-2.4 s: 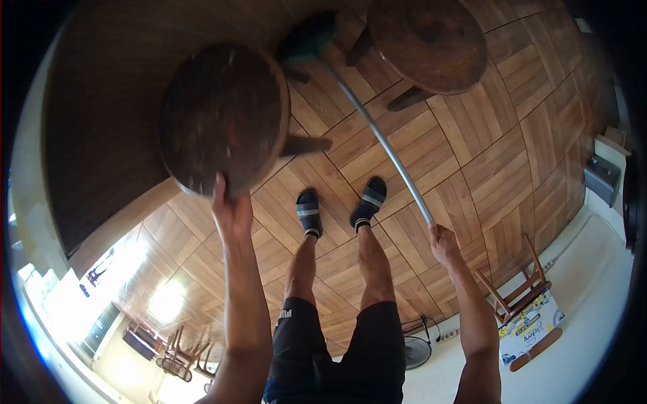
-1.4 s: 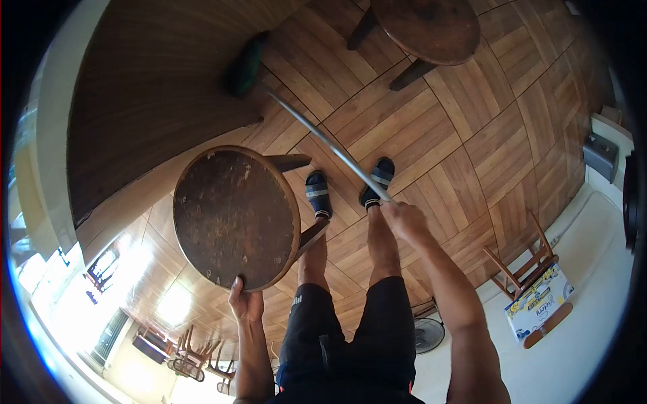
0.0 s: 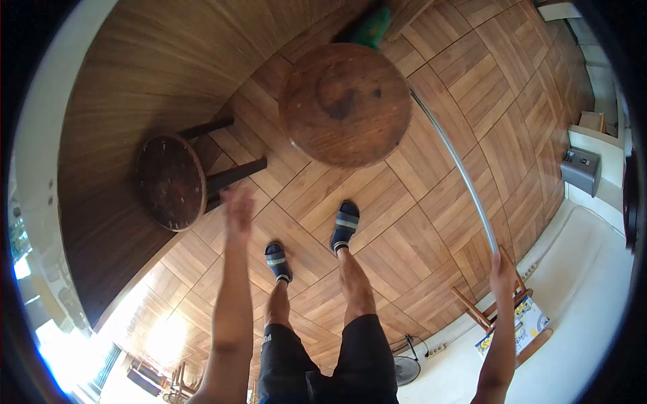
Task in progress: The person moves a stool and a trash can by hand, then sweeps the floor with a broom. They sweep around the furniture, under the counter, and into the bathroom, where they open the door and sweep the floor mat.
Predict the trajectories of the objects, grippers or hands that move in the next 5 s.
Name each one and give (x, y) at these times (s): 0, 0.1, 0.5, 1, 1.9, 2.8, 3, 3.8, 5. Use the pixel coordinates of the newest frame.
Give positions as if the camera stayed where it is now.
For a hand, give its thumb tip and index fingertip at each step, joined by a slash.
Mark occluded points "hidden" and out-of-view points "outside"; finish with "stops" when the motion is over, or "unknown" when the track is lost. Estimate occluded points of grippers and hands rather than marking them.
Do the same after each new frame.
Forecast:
reddish-brown round wooden stool: (345, 105) (345, 105) (341, 137) (292, 256) (317, 98) (345, 10) (347, 5) stops
green broom with metal handle: (443, 136) (421, 97) (437, 121) (438, 155) (508, 160) (415, 219) (372, 224) (386, 270) outside
left hand: (222, 199)/(236, 189) (283, 167)/(295, 163) (312, 185)/(308, 171) (257, 321)/(256, 292) (281, 139)/(275, 128) (303, 10)/(299, 26) (312, 124)/(297, 119) (244, 381)/(246, 377) outside
right hand: (495, 255)/(496, 266) (484, 188)/(484, 205) (503, 232)/(502, 244) (515, 241)/(520, 254) (562, 261)/(564, 273) (507, 336)/(510, 339) (462, 292)/(474, 299) (471, 317)/(478, 311) outside

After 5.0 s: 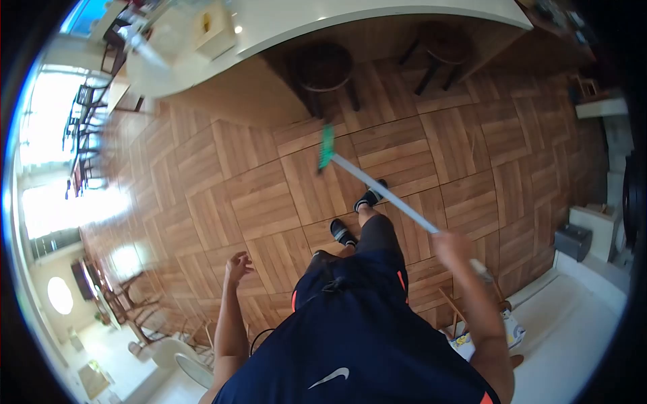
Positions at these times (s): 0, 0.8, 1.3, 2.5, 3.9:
green broom with metal handle: (384, 192) (492, 142) (318, 243) (433, 235) (468, 303)
left hand: (244, 255)/(245, 252) (329, 84)/(330, 83) (407, 28)/(418, 29) (419, 119)/(433, 117) (485, 111)/(485, 110)
right hand: (437, 235)/(438, 242) (502, 176)/(502, 183) (260, 289)/(251, 298) (383, 272)/(380, 271) (439, 334)/(433, 335)

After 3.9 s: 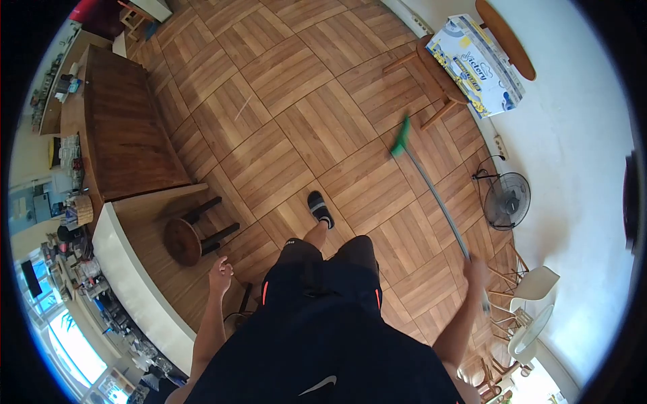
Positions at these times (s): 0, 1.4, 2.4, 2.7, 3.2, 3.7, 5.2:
green broom with metal handle: (437, 200) (450, 220) (420, 123) (397, 119) (393, 132) (403, 134) (439, 170)
left hand: (229, 265)/(227, 258) (226, 225)/(227, 222) (266, 227)/(264, 232) (243, 210)/(242, 213) (232, 205)/(231, 209) (239, 196)/(240, 200) (271, 180)/(268, 184)
right hand: (468, 258)/(470, 256) (461, 244)/(463, 245) (409, 149)/(407, 154) (386, 145)/(380, 156) (380, 153)/(372, 162) (391, 153)/(383, 163) (427, 194)/(419, 204)

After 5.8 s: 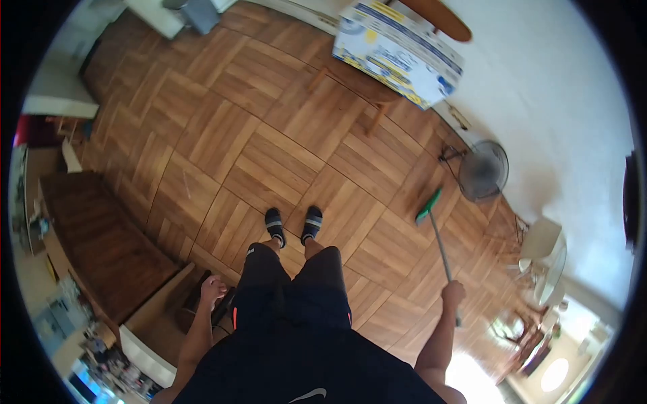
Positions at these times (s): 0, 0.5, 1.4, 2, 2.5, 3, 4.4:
green broom with metal handle: (441, 247) (296, 140) (304, 13) outside outside outside outside
left hand: (217, 278)/(220, 277) (220, 312)/(223, 312) (180, 233)/(185, 233) (179, 193)/(184, 196) (183, 166)/(187, 169) (177, 141)/(180, 144) (205, 66)/(213, 59)
right hand: (449, 284)/(451, 288) (325, 158)/(329, 158) (323, 12)/(327, 16) outside outside (351, 1)/(355, 4) outside

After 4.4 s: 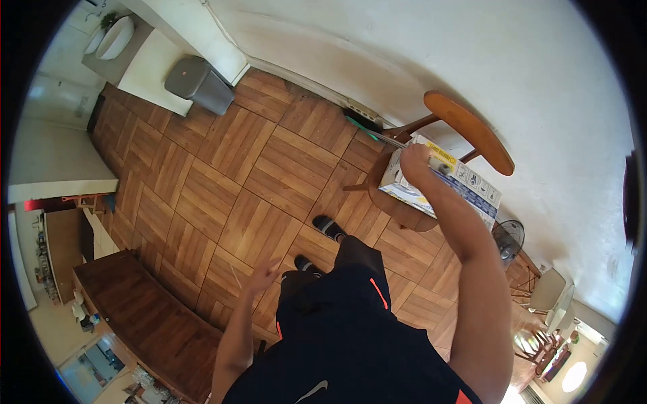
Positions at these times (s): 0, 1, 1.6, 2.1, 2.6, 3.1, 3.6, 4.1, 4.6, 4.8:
green broom with metal handle: (386, 139) (317, 280) (354, 240) (363, 167) (335, 147) (325, 123) (339, 101) (335, 100) (302, 83) (304, 63)
left hand: (278, 272)/(279, 256) (404, 265)/(420, 245) (248, 169)/(237, 137) (329, 351)/(321, 348) (298, 346)/(297, 344) (272, 319)/(273, 315) (275, 290)/(277, 287) (284, 312)/(286, 310) (290, 314)/(292, 313) (297, 314)/(299, 313)
right hand: (409, 159)/(410, 157) (350, 339)/(353, 334) (407, 286)/(407, 279) (384, 164)/(388, 164) (372, 146)/(376, 146) (360, 122)/(362, 121) (383, 92)/(382, 90) (370, 96)/(374, 96) (325, 70)/(332, 73) (333, 47)/(338, 45)

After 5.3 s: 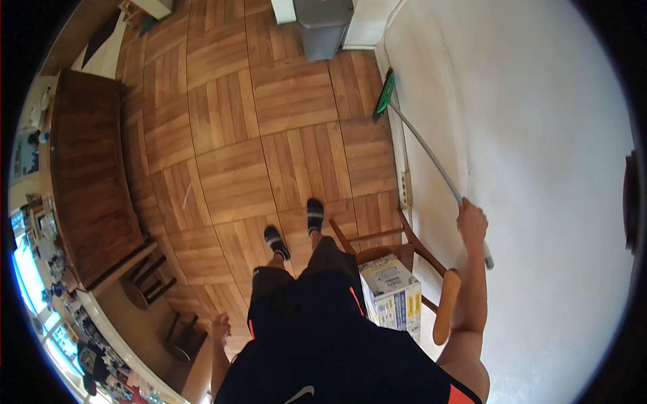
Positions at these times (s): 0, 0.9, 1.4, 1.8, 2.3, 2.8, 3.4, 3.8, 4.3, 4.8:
green broom with metal handle: (433, 158) (379, 122) (372, 139) (380, 145) (364, 191) (350, 198) (351, 172) (374, 113) (373, 107) (364, 137)
left hand: (226, 318)/(227, 315) (231, 303)/(234, 302) (226, 267)/(225, 262) (260, 245)/(261, 234) (271, 261)/(279, 248) (289, 267)/(293, 254) (265, 234)/(267, 228) (281, 227)/(281, 222) (285, 225)/(286, 223) (268, 232)/(271, 230)
right hand: (464, 205)/(465, 206) (389, 161)/(385, 169) (374, 183)/(372, 192) (381, 196)/(375, 207) (351, 228)/(343, 239) (333, 222)/(320, 229) (345, 212)/(340, 223) (378, 147)/(377, 156) (380, 147)/(378, 160) (369, 198)/(369, 204)

